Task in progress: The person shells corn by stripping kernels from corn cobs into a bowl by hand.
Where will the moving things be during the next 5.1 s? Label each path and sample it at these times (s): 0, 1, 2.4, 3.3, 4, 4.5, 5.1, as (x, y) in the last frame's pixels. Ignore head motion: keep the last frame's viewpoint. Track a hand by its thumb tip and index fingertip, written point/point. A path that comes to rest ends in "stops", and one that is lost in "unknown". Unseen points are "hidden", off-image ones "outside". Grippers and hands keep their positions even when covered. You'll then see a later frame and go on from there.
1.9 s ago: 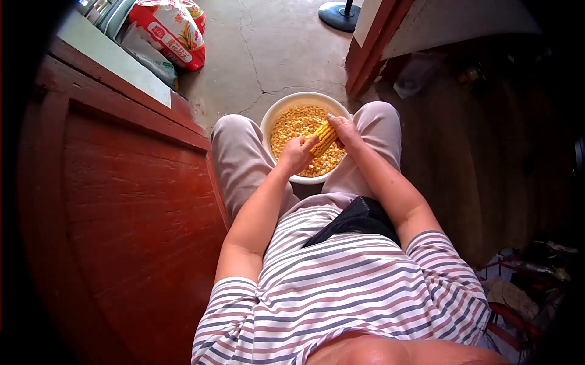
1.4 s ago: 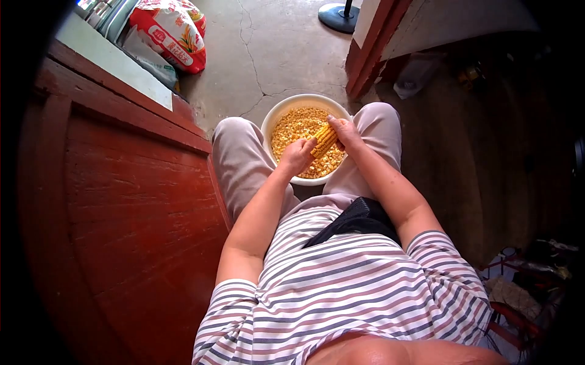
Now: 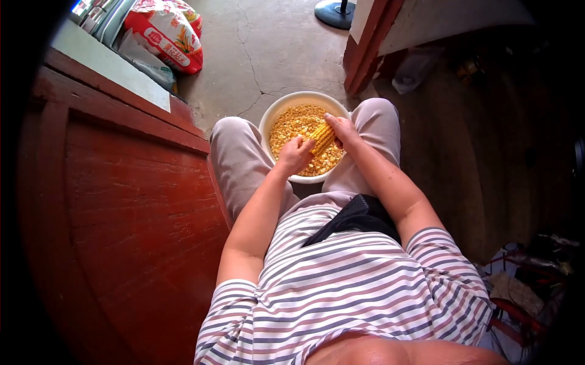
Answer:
left hand: (311, 142)/(310, 147) (309, 129)/(308, 139) (309, 135)/(305, 142) (313, 137)/(310, 145) (318, 141)/(305, 143) (309, 133)/(315, 142) (316, 136)/(315, 146)

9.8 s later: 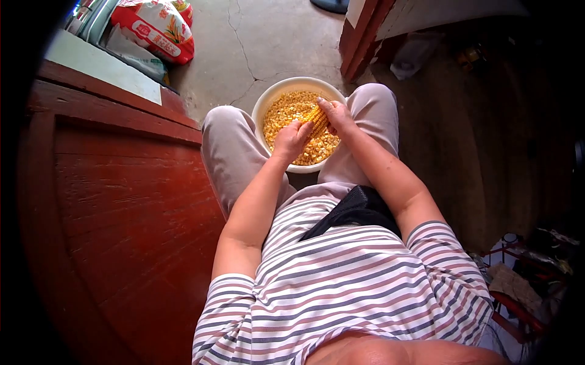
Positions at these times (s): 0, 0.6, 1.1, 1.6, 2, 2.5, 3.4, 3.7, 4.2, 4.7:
left hand: (310, 125)/(305, 133) (306, 122)/(310, 131) (309, 124)/(308, 133) (305, 121)/(308, 129) (311, 123)/(311, 132) (304, 121)/(311, 129) (303, 120)/(307, 130) (314, 126)/(303, 131) (305, 129)/(299, 121) (319, 122)/(310, 125)

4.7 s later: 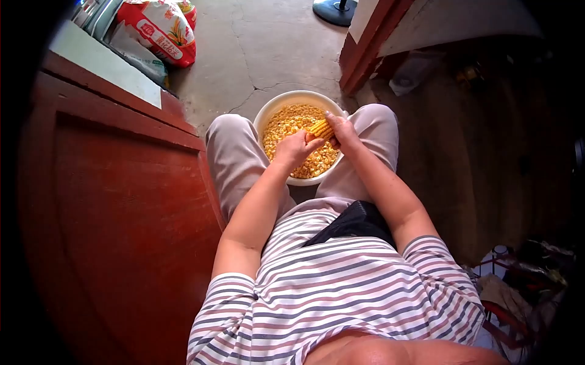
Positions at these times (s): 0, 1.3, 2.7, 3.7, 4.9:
yellow corn cob: (319, 133) (312, 147) (308, 147) (310, 144) (311, 143)
left hand: (320, 137)/(310, 138) (310, 139)/(313, 150) (304, 135)/(306, 147) (309, 141)/(310, 148) (313, 138)/(312, 146)
right hand: (329, 111)/(328, 124) (321, 115)/(325, 130) (315, 115)/(316, 125) (316, 115)/(317, 124) (312, 120)/(319, 125)

